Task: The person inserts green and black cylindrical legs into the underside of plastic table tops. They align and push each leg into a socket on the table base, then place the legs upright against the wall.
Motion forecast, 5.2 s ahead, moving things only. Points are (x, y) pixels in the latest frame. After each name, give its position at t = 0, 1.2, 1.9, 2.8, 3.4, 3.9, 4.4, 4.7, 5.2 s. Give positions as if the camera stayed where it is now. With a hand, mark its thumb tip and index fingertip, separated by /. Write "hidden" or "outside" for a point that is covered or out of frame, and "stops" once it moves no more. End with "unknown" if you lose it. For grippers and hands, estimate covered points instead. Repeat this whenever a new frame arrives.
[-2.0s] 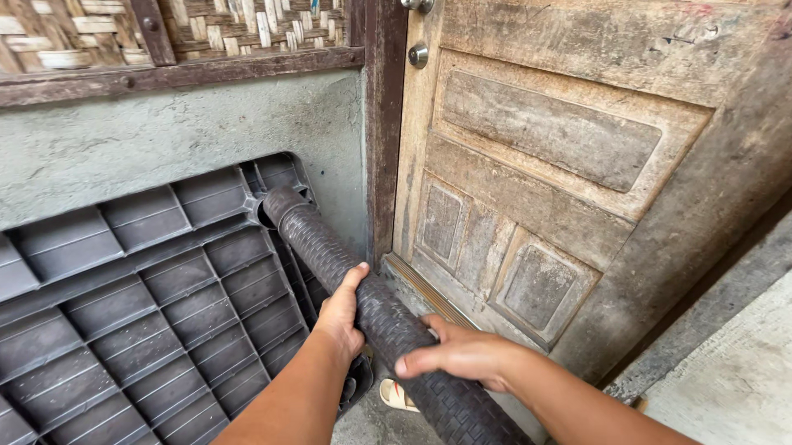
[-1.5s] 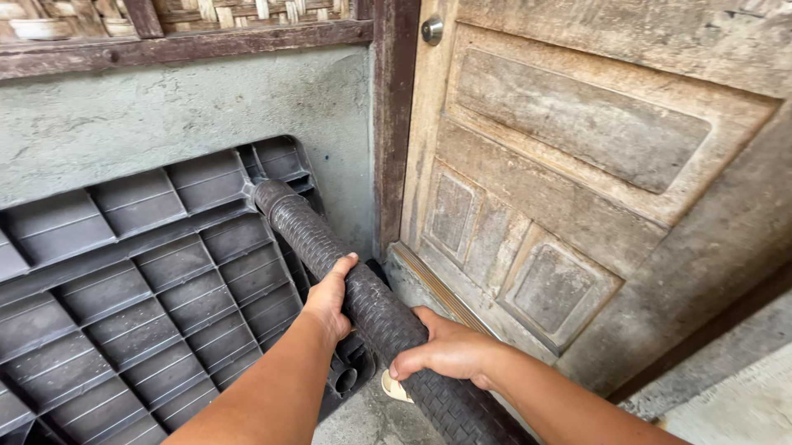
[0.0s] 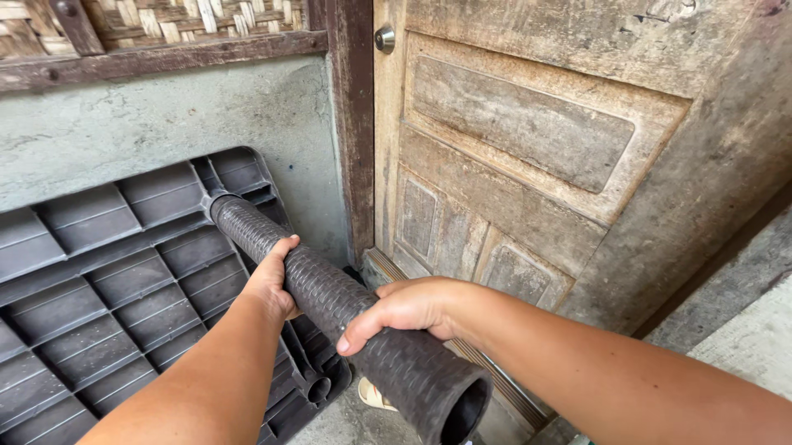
dark woven-texture table leg: (337, 303) (316, 271) (312, 269) (294, 260) (295, 257) (290, 239) (294, 254) (297, 243) (285, 238)
left hand: (299, 235)/(315, 257) (295, 227)/(321, 251) (314, 226)/(319, 253) (296, 222)/(320, 247) (305, 218)/(312, 245) (288, 213)/(327, 233) (318, 223)/(336, 251) (326, 221)/(333, 252) (319, 221)/(345, 247)
right hand: (344, 348)/(350, 349) (298, 287)/(314, 306) (333, 297)/(333, 312) (314, 267)/(322, 302) (329, 263)/(312, 297) (306, 273)/(338, 304) (329, 285)/(334, 307) (332, 270)/(334, 309) (304, 290)/(327, 296)

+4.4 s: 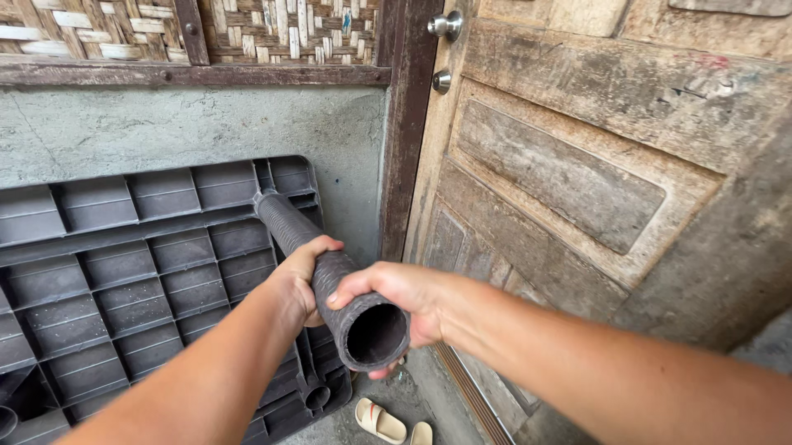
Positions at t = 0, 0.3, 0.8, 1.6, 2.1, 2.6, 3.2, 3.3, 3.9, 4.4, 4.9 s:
dark woven-texture table leg: (322, 266) (326, 257) (316, 251) (303, 249) (302, 245) (349, 218) stops
left hand: (344, 241)/(357, 271) (353, 241)/(355, 271) (345, 240)/(366, 269) (337, 239)/(354, 263) (327, 243)/(348, 267) (326, 285)/(332, 301) (412, 318)/(478, 379) (450, 339)/(472, 362) outside outside outside
right hand: (336, 300)/(339, 322) (343, 288)/(339, 324) (313, 300)/(336, 311) (309, 296)/(323, 303) (307, 284)/(323, 297) (408, 308)/(370, 348) (396, 413)/(415, 381) (465, 443)/(470, 431) outside outside outside

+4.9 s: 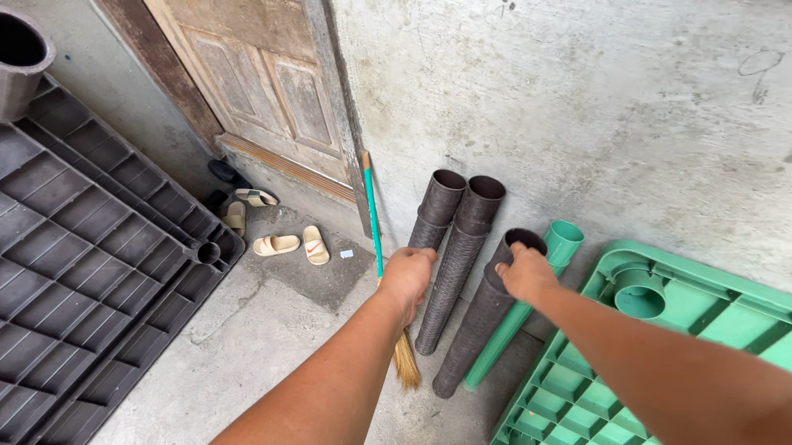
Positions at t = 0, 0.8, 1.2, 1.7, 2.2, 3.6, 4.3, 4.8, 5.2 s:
dark woven-texture table leg: (483, 315) (215, 362) (2, 355) (77, 281) (225, 251) (299, 306) (298, 303) (292, 302) (286, 295)
left hand: (433, 252)/(431, 256) (291, 280)/(247, 261) (14, 256)/outside outside/(9, 266) (195, 232)/(212, 258) (286, 284)/(301, 287) (285, 282)/(302, 284) (268, 278)/(286, 277) (269, 275)/(289, 274)
right hand: (500, 266)/(515, 248) (201, 255)/(211, 238) (112, 305)/(134, 240) (263, 310)/(263, 234) (289, 292)/(305, 256) (289, 306)/(305, 297) (287, 303)/(304, 288) (321, 320)/(317, 302) (314, 310)/(314, 301)

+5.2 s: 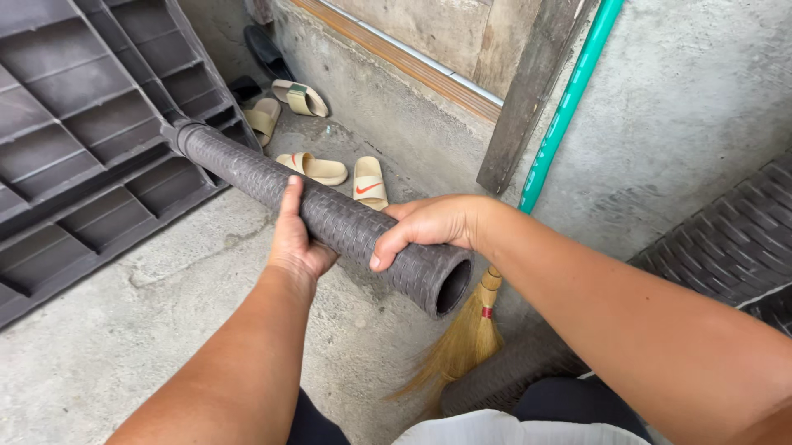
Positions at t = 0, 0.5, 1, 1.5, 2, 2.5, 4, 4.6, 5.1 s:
dark woven-texture table leg: (324, 216) (329, 218) (324, 214) (333, 199) (339, 195) (330, 192) (308, 195) (288, 189) (290, 189)
left hand: (293, 175)/(327, 189) (309, 171)/(330, 186) (311, 174)/(323, 197) (310, 171)/(339, 178) (337, 169)/(351, 189) (327, 160)/(343, 178) (350, 165)/(357, 190) stops
right hand: (378, 264)/(368, 246) (379, 253)/(375, 221) (385, 300)/(387, 264) (397, 237)/(388, 245) (406, 273)/(417, 239) (385, 263)/(419, 228) (367, 265)/(398, 231) (375, 276)/(397, 235) (361, 239)/(372, 233)

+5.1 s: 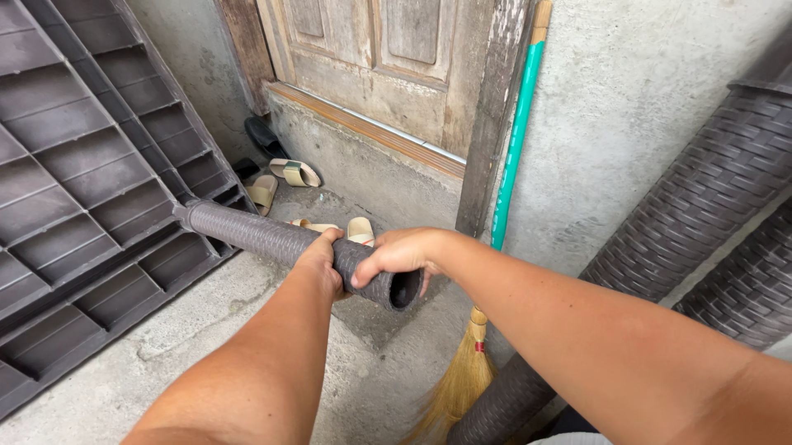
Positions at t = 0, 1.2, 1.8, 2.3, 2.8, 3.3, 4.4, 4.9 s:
dark woven-texture table leg: (656, 241) (656, 241) (656, 241) (589, 247) (577, 231) (518, 272) hidden hidden
left hand: (341, 228)/(347, 249) (397, 228)/(382, 231) (468, 148)/(457, 168) (621, 64)/(593, 82) (553, 69)/(526, 88) (435, 109)/(415, 127) unknown
right hand: (355, 284)/(363, 281) (391, 248)/(383, 252) (468, 172)/(475, 165) (688, 62)/(691, 56) (680, 112)/(689, 88) (567, 144)/(559, 127) unknown

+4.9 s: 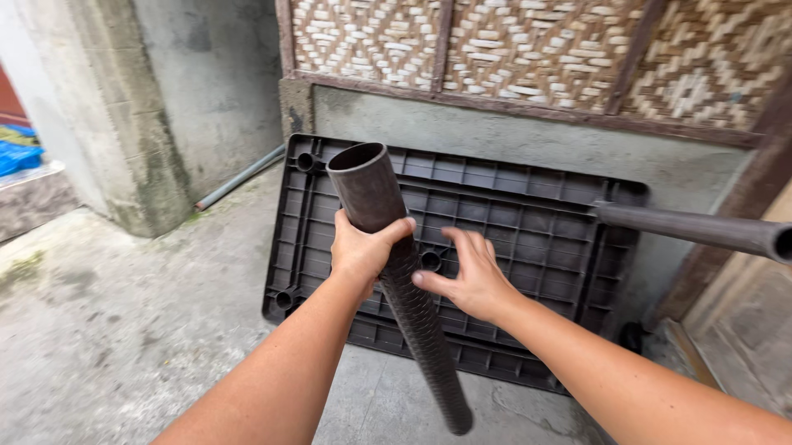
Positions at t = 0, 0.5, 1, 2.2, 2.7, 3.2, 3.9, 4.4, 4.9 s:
dark woven-texture table leg: (408, 297) (359, 248) (330, 242) (313, 254) (288, 280) (267, 355) (283, 421) (287, 407) (292, 390)
left hand: (411, 222)/(363, 209) (306, 178)/(291, 203) (269, 194)/(267, 219) (271, 218)/(273, 235) (252, 216)/(266, 245) (260, 285)/(268, 310) (273, 378)/(279, 391) (268, 371)/(281, 385) (285, 349)/(291, 363)
right hand: (417, 282)/(446, 232) (422, 309)/(431, 255) (355, 266)/(367, 240) (272, 221)/(288, 232) (241, 226)/(250, 243) (187, 316)/(227, 328) (232, 408)/(253, 409) (244, 393)/(249, 402) (256, 360)/(257, 369)

